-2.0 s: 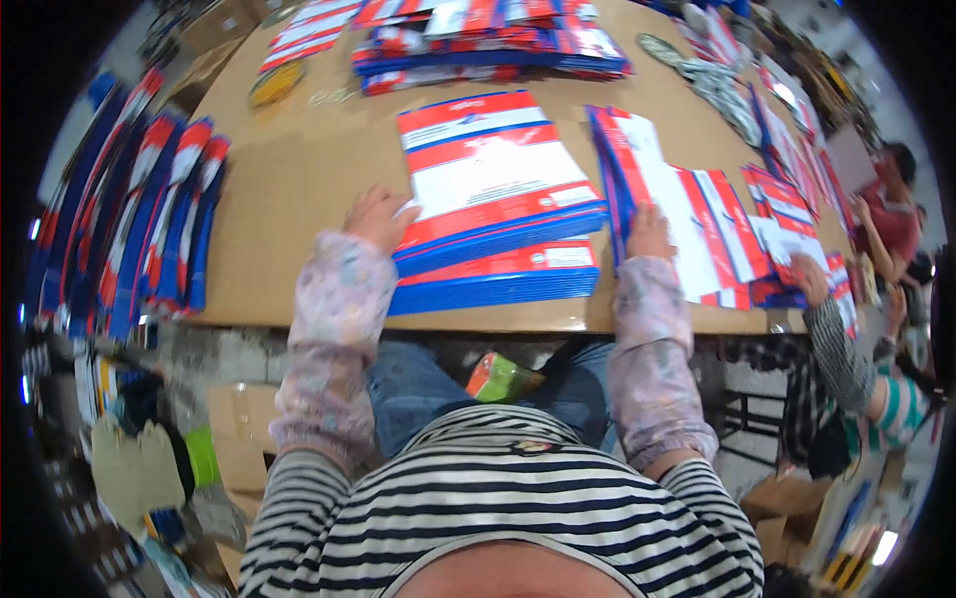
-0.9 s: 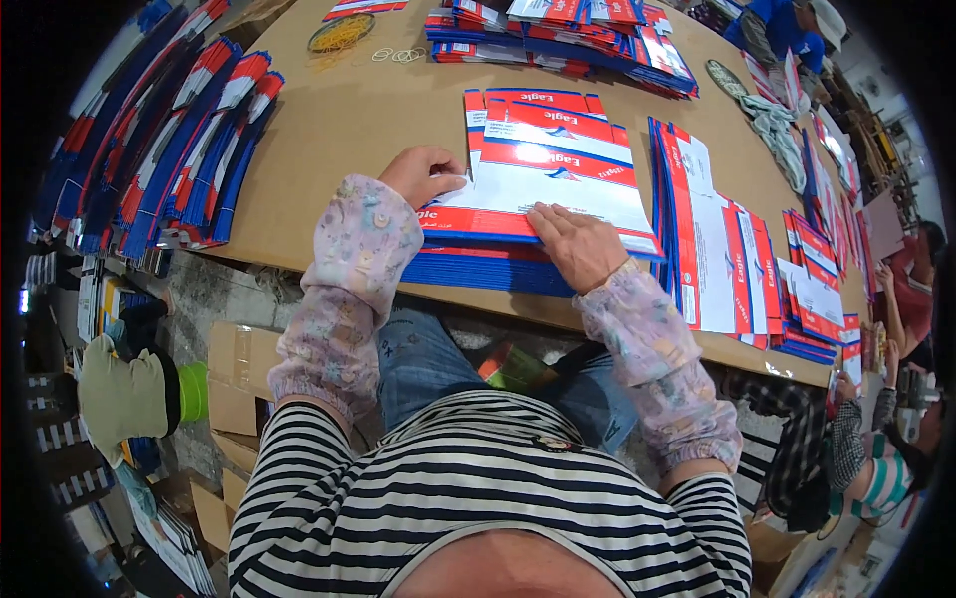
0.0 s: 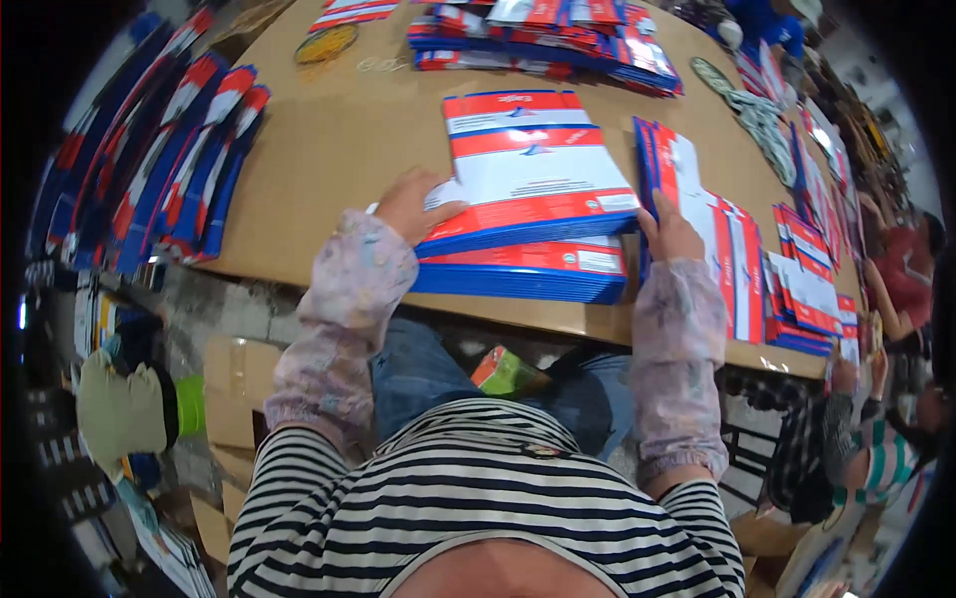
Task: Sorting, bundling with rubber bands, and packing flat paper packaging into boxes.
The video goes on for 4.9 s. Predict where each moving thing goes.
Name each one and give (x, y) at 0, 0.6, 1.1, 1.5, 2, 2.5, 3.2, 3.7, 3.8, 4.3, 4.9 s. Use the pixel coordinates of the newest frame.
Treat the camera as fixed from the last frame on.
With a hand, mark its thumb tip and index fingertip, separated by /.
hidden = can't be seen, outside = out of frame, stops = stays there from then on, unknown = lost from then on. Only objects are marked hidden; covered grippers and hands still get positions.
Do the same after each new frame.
flat red, white and blue Eagle carton: (526, 167) (530, 181) (536, 189) (543, 194) (547, 193) (689, 107) (713, 241) (713, 241) (713, 241) hidden hidden
flat red, white and blue Eagle carton: hidden hidden hidden hidden hidden (535, 175) (535, 175) (535, 175) (539, 168) (727, 245) (702, 237)
left hand: (459, 209)/(444, 183) (455, 209)/(448, 186) (441, 262)/(454, 182) (436, 269)/(452, 185) (435, 263)/(466, 169) (406, 156)/(422, 175) (464, 192)/(454, 172) (453, 187)/(448, 179) (452, 175)/(448, 178) (460, 205)/(451, 183) (452, 197)/(447, 175)
right hand: (631, 212)/(655, 197) (502, 256)/(515, 208) (494, 262)/(515, 228) (513, 252)/(490, 217) (503, 254)/(487, 219) (733, 181)/(734, 116) (608, 203)/(632, 166) (536, 245)/(529, 208) (559, 220)/(536, 189) (693, 246)/(696, 234) (651, 239)/(667, 217)

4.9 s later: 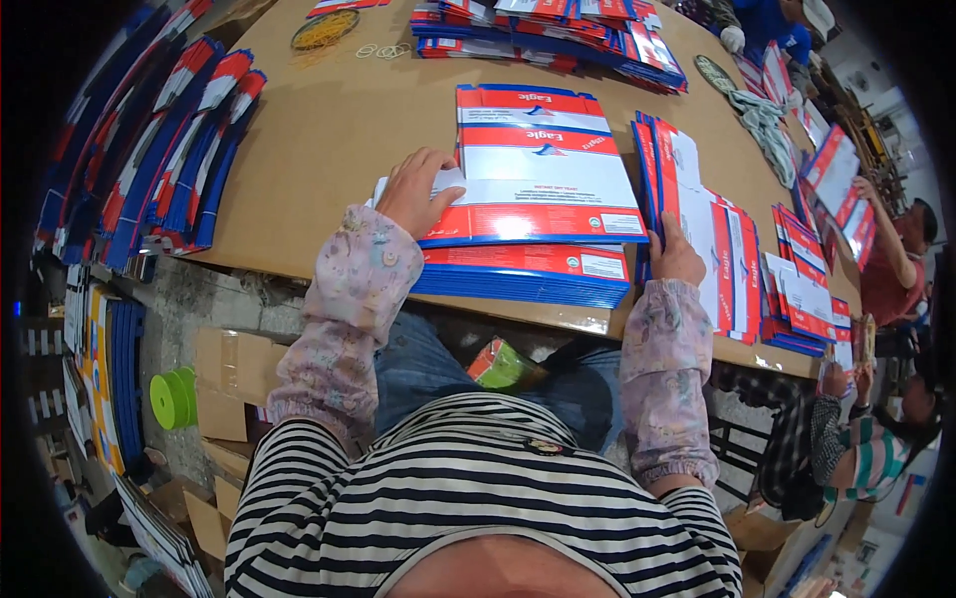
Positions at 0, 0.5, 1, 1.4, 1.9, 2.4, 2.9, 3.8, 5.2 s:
flat red, white and blue Eagle carton: (538, 169) (539, 167) (576, 152) (753, 187) (712, 228) (712, 228) (712, 228) hidden hidden
flat red, white and blue Eagle carton: hidden hidden hidden (538, 151) (538, 151) (525, 151) (551, 111) (705, 220) (705, 220)
left hand: (452, 188)/(447, 166) (447, 181)/(451, 164) (471, 125)/(478, 126) (455, 153)/(448, 145) (451, 160)/(450, 142) (441, 151)/(435, 142) (385, 54)/(395, 57) (447, 160)/(439, 150) (441, 151)/(432, 161)
right hand: (651, 236)/(668, 214) (591, 239)/(591, 176) (586, 209)/(549, 165) (711, 201)/(719, 167) (528, 222)/(538, 164) (512, 226)/(518, 169) (605, 158)/(573, 116) (539, 217)/(559, 160) (492, 242)/(502, 176)

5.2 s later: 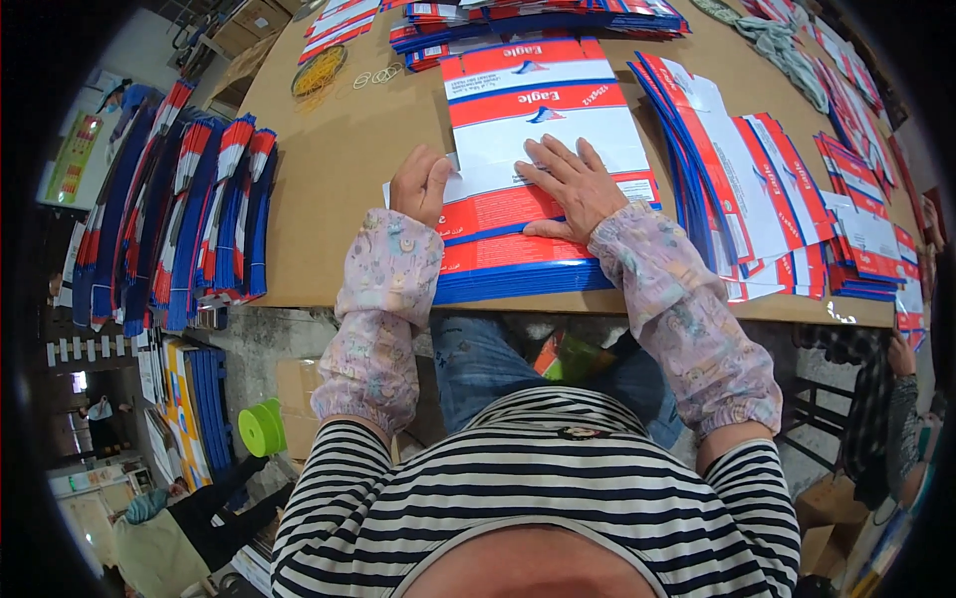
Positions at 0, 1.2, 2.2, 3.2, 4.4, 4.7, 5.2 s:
flat red, white and blue Eagle carton: (541, 144) (539, 146) (536, 127) outside hidden hidden hidden
flat red, white and blue Eagle carton: hidden hidden hidden (533, 132) (533, 132) (533, 132) (531, 165)
left hand: (448, 161)/(445, 172) (470, 169)/(453, 176) (441, 160)/(438, 176) (306, 51)/(317, 44) (455, 192)/(445, 168) (457, 183)/(444, 158) (458, 169)/(453, 174)
right hand: (525, 236)/(520, 168) (533, 213)/(549, 152) (618, 137)/(651, 109) (623, 136)/(634, 111) (548, 208)/(568, 151) (556, 212)/(576, 155) (527, 265)/(522, 189)

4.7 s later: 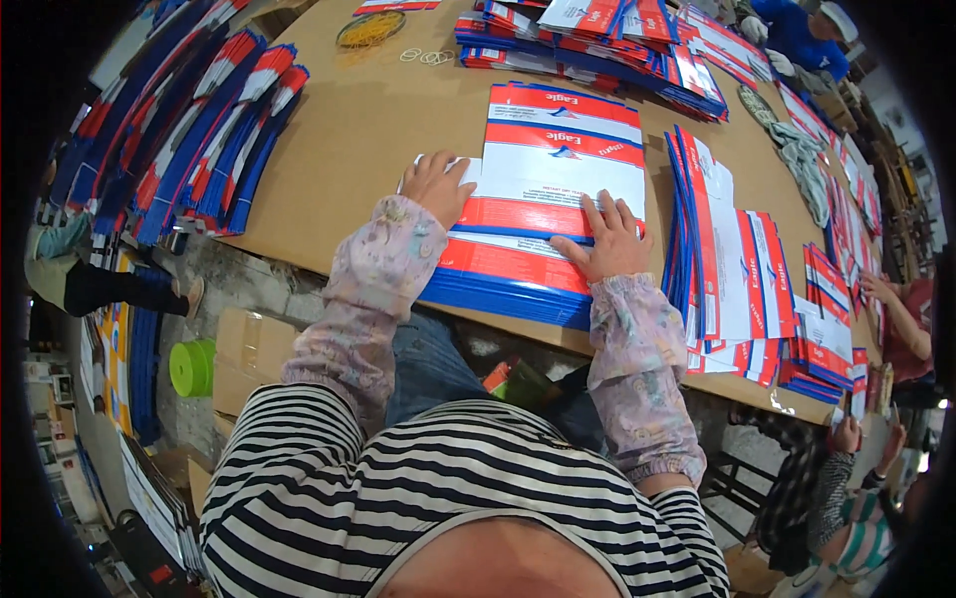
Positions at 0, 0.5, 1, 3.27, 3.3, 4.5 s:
flat red, white and blue Eagle carton: (559, 169) (550, 197) (569, 221) (565, 217) (564, 220) (734, 264)
left hand: (469, 188)/(464, 159) (476, 175)/(469, 179) (487, 176)/(470, 186) (476, 185)/(473, 179) (474, 186)/(471, 181) (471, 206)/(461, 197)
right hand: (553, 246)/(588, 199) (514, 287)/(531, 215) (501, 297)/(518, 241) (507, 292)/(524, 234) (507, 294)/(523, 237) (674, 254)/(707, 235)

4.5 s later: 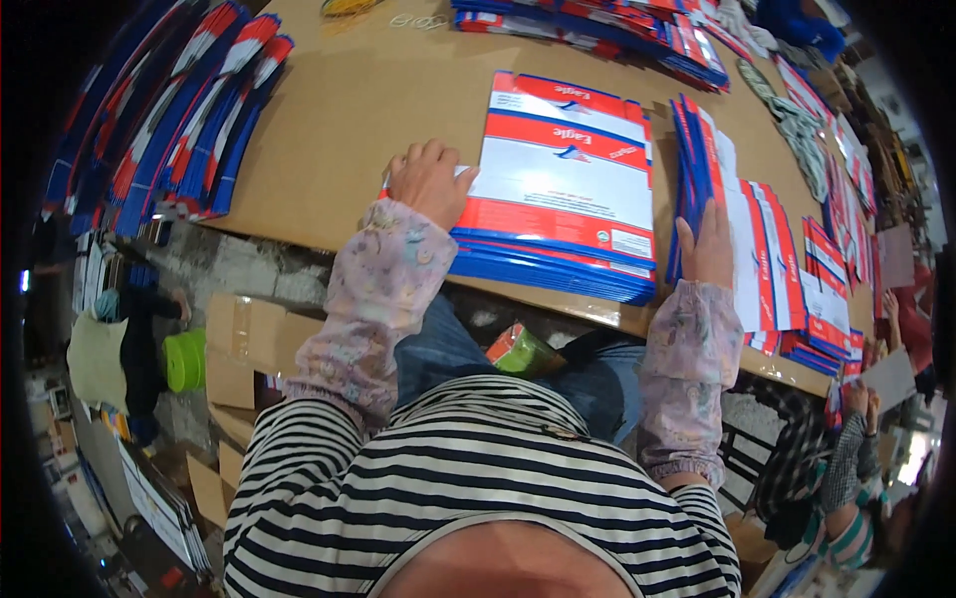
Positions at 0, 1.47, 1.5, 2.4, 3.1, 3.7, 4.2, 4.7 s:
flat red, white and blue Eagle carton: (560, 175) (560, 175) (560, 175) (772, 234) (751, 248) (751, 248) hidden hidden
flat red, white and blue Eagle carton: hidden hidden hidden (564, 174) (564, 174) (569, 176) (744, 243) (743, 243)
left hand: (468, 172)/(456, 163) (469, 156)/(451, 154) (470, 155)/(450, 154) (470, 185)/(466, 171) (469, 174)/(467, 164) (440, 136)/(445, 131) (458, 194)/(452, 175) (457, 191)/(456, 171)
right hand: (676, 220)/(708, 202) (493, 256)/(524, 198) (493, 257)/(523, 198) (721, 240)/(740, 222) (517, 258)/(537, 197) (557, 258)/(535, 212) (699, 236)/(717, 225) (518, 264)/(541, 193)

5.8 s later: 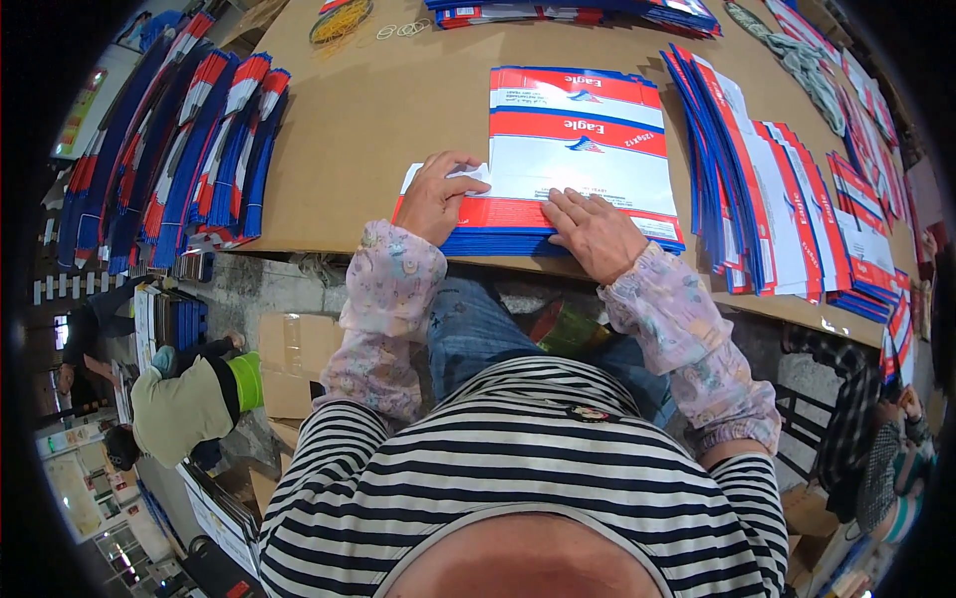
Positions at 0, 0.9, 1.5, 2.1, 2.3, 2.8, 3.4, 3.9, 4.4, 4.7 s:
flat red, white and blue Eagle carton: (575, 161) (839, 64) (771, 184) hidden hidden hidden hidden hidden hidden hidden
flat red, white and blue Eagle carton: hidden (572, 156) (572, 156) (551, 152) (600, 78) (777, 188) (761, 182) hidden hidden hidden
flat red, white and blue Eagle carton: hidden hidden hidden hidden hidden (577, 168) (567, 171) (654, 48) (763, 177) (761, 176)
left hand: (454, 193)/(480, 189) (481, 183)/(473, 159) (472, 178)/(471, 156) (464, 149)/(460, 144) (459, 99)/(456, 82) (480, 205)/(467, 169) (475, 189)/(466, 166) (395, 132)/(401, 128) (484, 194)/(472, 166) (482, 184)/(475, 161)
right hand: (551, 239)/(548, 201) (846, 127)/(846, 77) (561, 240)/(561, 166) (600, 222)/(563, 194) (690, 164)/(656, 130) (742, 215)/(759, 200) (555, 260)/(554, 193) (733, 125)/(706, 63) (727, 190)/(758, 181) (568, 255)/(571, 173)

